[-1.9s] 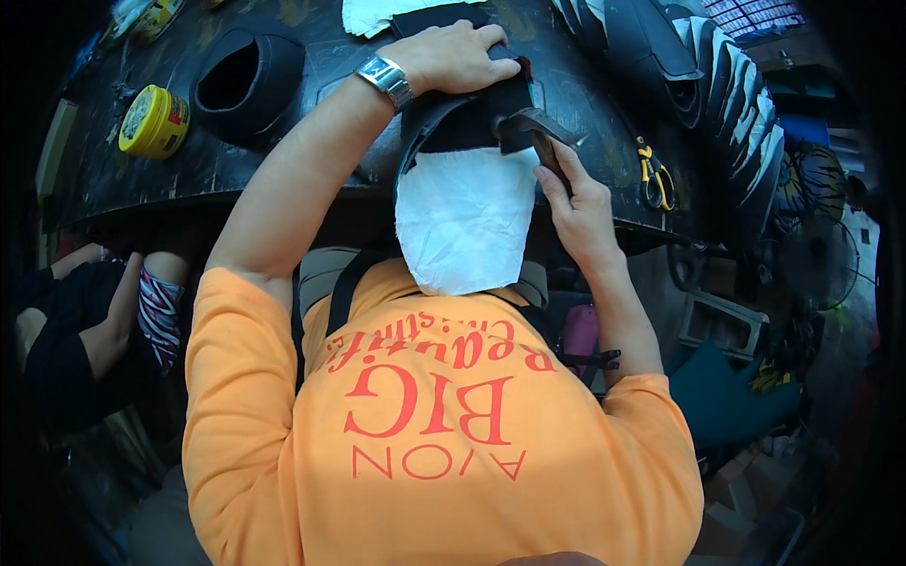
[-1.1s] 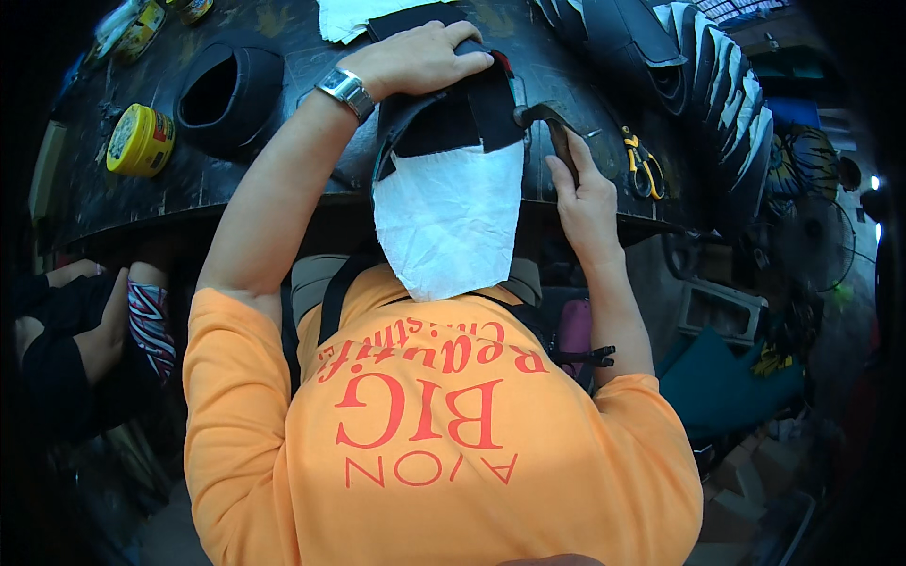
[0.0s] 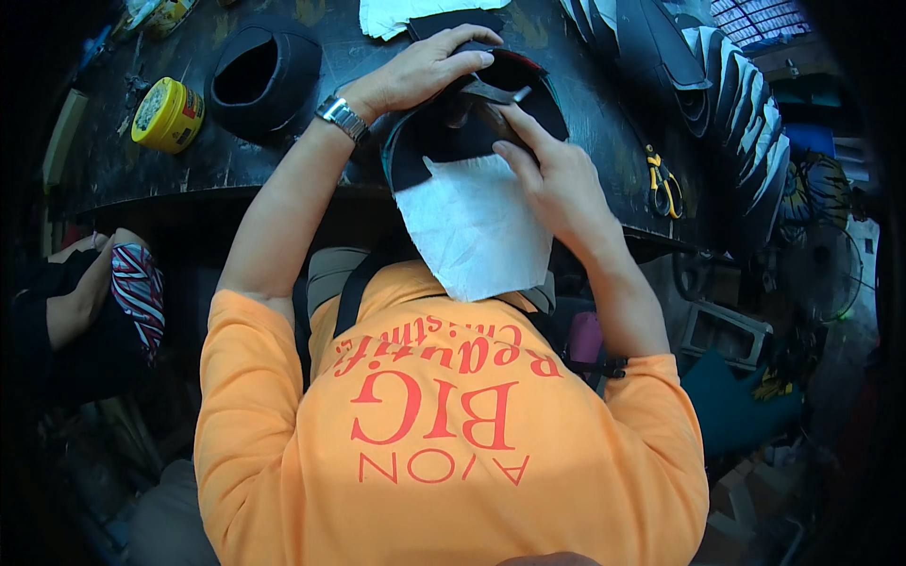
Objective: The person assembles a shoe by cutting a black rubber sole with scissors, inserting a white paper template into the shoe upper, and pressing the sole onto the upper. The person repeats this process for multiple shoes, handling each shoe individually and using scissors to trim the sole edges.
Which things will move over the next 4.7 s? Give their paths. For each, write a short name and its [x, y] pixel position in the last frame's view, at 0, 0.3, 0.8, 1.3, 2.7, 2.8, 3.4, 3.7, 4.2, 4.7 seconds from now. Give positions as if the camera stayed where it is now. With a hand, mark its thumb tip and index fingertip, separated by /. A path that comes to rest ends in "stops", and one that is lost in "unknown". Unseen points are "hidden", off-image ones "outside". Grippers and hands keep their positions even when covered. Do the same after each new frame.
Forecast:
black shoe upper with white lining: [474, 158] [479, 157] [486, 156] [496, 141] [478, 180] [476, 185] [469, 185] [460, 174] [475, 172] [457, 137]
wooden-handled hammer: [505, 125] [504, 170] hidden hidden [653, 171] stops
left hand: [485, 62]/[498, 40] [484, 62]/[492, 33] [410, 200]/[451, 172] [400, 70]/[435, 85] [438, 239]/[517, 172] [443, 215]/[506, 165] [448, 241]/[483, 191] [381, 126]/[398, 113] [403, 146]/[428, 139] [417, 84]/[424, 64]
right hand: [494, 149]/[499, 106] [504, 194]/[503, 168] [596, 176]/[595, 125] [611, 118]/[582, 92] [534, 180]/[512, 152] [523, 190]/[505, 155] [517, 198]/[508, 160] [544, 171]/[528, 131] [549, 168]/[533, 125] [554, 147]/[589, 80]

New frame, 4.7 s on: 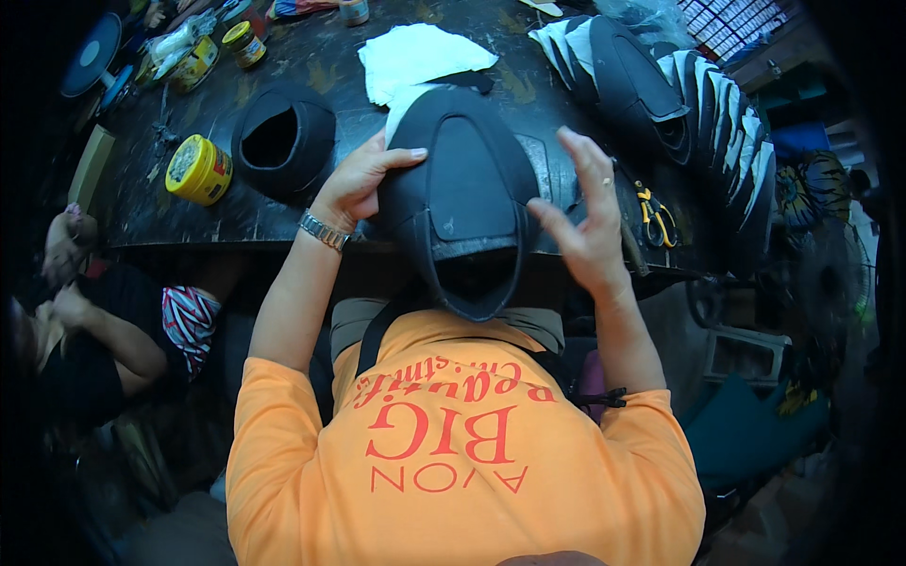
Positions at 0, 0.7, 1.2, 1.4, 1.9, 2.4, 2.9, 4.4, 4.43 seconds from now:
black shoe upper with white lining: [460, 195] [665, 108] [640, 89] stops
black shoe upper with teal interior: [283, 141] [283, 141] [283, 141] [283, 141] [283, 141] [283, 141] [292, 135] [466, 184] [463, 185]
left hand: [422, 150]/[427, 130] [445, 120]/[461, 110] [442, 185]/[451, 170] [446, 183]/[454, 169] [433, 186]/[443, 173] [292, 181]/[281, 144] [283, 179]/[273, 160] [402, 245]/[388, 169] [403, 243]/[389, 169]
right hand: [543, 198]/[566, 133] [701, 185]/[698, 169] [671, 165]/[677, 134] [649, 163]/[657, 128] [499, 202]/[496, 164] [458, 174]/[464, 125] [475, 155]/[481, 124] [519, 179]/[523, 143] [521, 178]/[524, 142]

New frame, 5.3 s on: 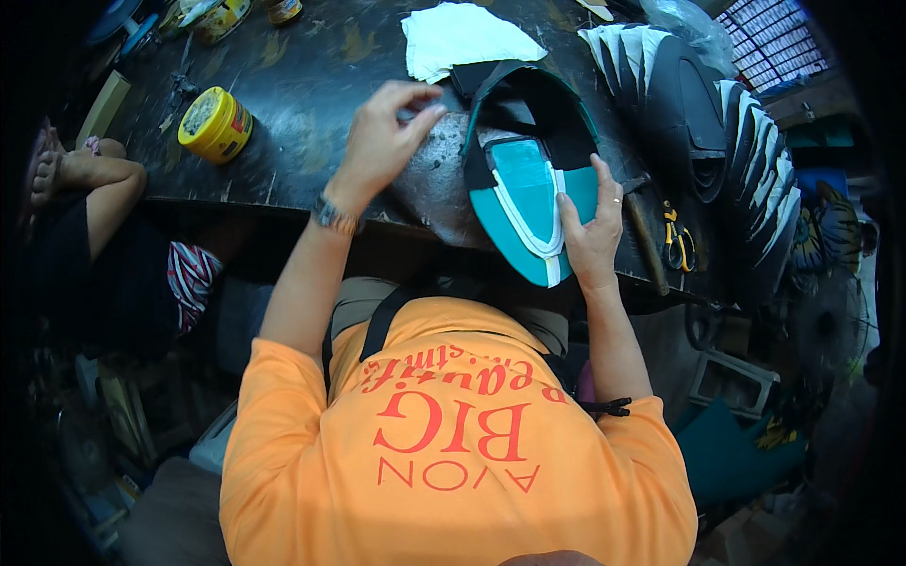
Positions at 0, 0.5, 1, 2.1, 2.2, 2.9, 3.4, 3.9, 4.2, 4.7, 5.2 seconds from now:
black shoe upper with teal interior: [529, 170] [542, 172] [529, 167] [515, 182] [515, 182] [515, 182] [515, 182] [521, 175] [517, 174] [514, 181] [517, 182]
stack of black rectangular pieces: [478, 75] [452, 42] [433, 54] [425, 76] [426, 64] [407, 84] [419, 76] stops
black rectangular piece: hidden hidden hidden [464, 88] [467, 93] [580, 172] [517, 222] [437, 287] [475, 269] [322, 102] [323, 113]
white lining sheet: hidden hidden [501, 36] [477, 36] [451, 73] [477, 175] [464, 247] [448, 336] [459, 327] [372, 146] [371, 148]
left hand: [441, 113]/[438, 85] [419, 55]/[415, 47] [398, 80]/[403, 70] [429, 94]/[426, 78] [393, 71]/[391, 81] [410, 105]/[406, 66] [396, 242]/[404, 191] [415, 279]/[431, 262] [445, 254]/[462, 231] [321, 101]/[294, 85] [471, 195]/[453, 108]
right hand: [565, 196]/[593, 157] [566, 197]/[583, 169] [575, 164]/[583, 143] [459, 104]/[458, 103] [472, 109]/[468, 100] [587, 191]/[578, 154] [428, 248]/[386, 208] [578, 172]/[599, 128] [585, 205]/[599, 161] [674, 251]/[682, 237] [684, 250]/[688, 221]

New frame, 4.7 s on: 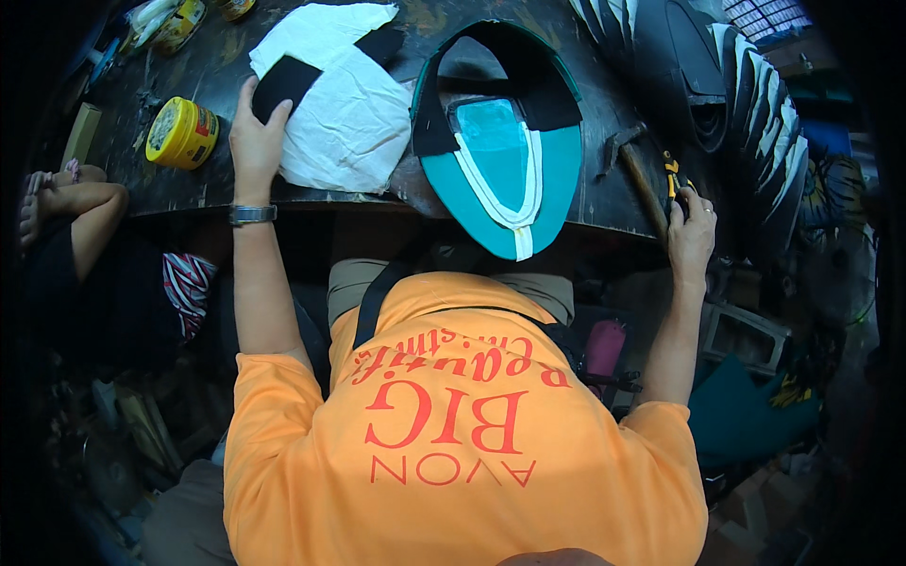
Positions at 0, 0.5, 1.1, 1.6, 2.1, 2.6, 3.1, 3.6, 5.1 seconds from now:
black shoe upper with teal interior: [498, 141] [502, 143] [520, 147] [532, 125] [524, 127] [524, 133] [518, 138] [528, 139] [524, 144]
yellow and black scissors: [674, 181] [674, 172] [553, 131] [558, 136] [558, 136] [558, 136] [558, 136] [558, 136] [553, 146]
left hand: [282, 89]/[254, 78] [449, 162]/[417, 72] [461, 181]/[466, 112] [468, 178]/[483, 136] [468, 180]/[459, 161] [476, 192]/[463, 167] [471, 181]/[457, 149] [471, 152]/[471, 140] [479, 151]/[486, 136]
right hand: [679, 205]/[686, 189] [689, 203]/[691, 172] [575, 167]/[567, 137] [486, 185]/[495, 163] [490, 178]/[495, 170] [479, 177]/[477, 170] [490, 156]/[494, 146] [477, 217]/[472, 181] [569, 170]/[565, 135]

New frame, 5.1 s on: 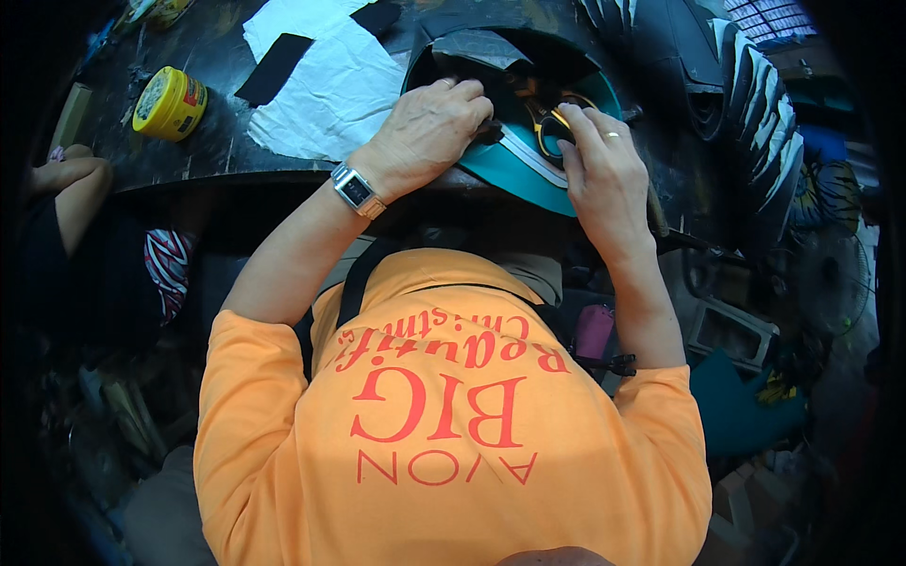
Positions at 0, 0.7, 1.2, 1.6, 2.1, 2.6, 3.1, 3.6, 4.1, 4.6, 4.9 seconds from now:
black shoe upper with teal interior: [517, 120] [512, 128] [512, 124] [511, 122] [512, 123] [512, 130] [507, 131] [491, 149] [487, 155] stops
yellow and black scissors: [549, 116] [544, 204] [548, 230] [546, 216] [549, 223] [631, 69] [570, 32] [566, 50] [569, 51] [557, 59] [553, 56]
left hand: [471, 124]/[479, 110] [458, 130]/[464, 114] [453, 133]/[456, 119] [440, 152]/[449, 143] [442, 150]/[453, 140] [538, 70]/[545, 61] [522, 56]/[536, 48] [522, 95]/[525, 89] [525, 83]/[542, 75] [527, 99]/[534, 92] [517, 107]/[523, 100]
right hand: [563, 146]/[561, 110] [580, 245]/[552, 200] [601, 251]/[557, 228] [588, 236]/[555, 218] [582, 252]/[558, 223] [613, 90]/[629, 60] [550, 58]/[562, 24] [542, 73]/[560, 40] [545, 80]/[563, 44] [542, 86]/[553, 49] [539, 83]/[552, 48]

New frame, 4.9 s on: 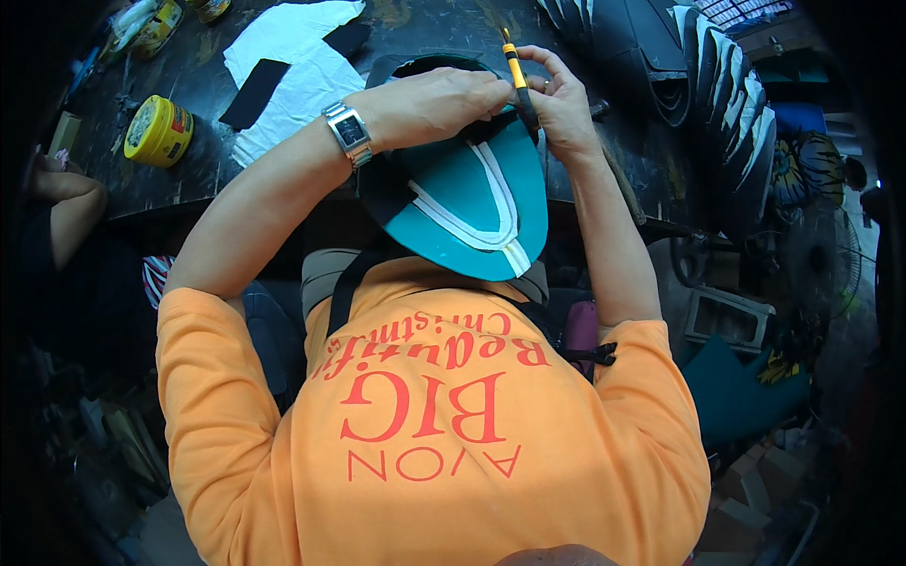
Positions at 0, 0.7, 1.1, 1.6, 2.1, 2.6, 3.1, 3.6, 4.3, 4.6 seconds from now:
black shoe upper with teal interior: [457, 164] [462, 163] [464, 163] [464, 158] [465, 156] [463, 155] [474, 150] [472, 136] [456, 142] [454, 61]
yellow and black scissors: [512, 61] [505, 65] [505, 71] [564, 109] [562, 171] [557, 179] [616, 99] [532, 41] [520, 36] [520, 36]
black rectangular piece: [253, 93] [253, 93] [253, 93] [253, 93] [253, 93] [253, 93] [253, 93] [253, 93] [254, 85] [323, 243]
white lining sheet: [297, 102] [297, 102] [297, 102] [297, 102] [297, 102] [297, 102] [297, 102] [297, 102] [311, 121] [366, 137]
left hand: [484, 114]/[489, 106] [473, 130]/[482, 116] [468, 131]/[499, 111] [470, 123]/[480, 115] [477, 108]/[478, 105] [488, 103]/[486, 101] [503, 113]/[506, 106] [394, 168]/[399, 150] [254, 104]/[239, 94] [272, 235]/[269, 194]
right hand: [504, 89]/[515, 53] [504, 99]/[511, 63] [497, 103]/[508, 66] [551, 147]/[569, 105] [585, 210]/[578, 163] [579, 211]/[568, 168] [629, 132]/[630, 100] [550, 55]/[548, 46] [419, 67]/[406, 30] [506, 202]/[509, 63]

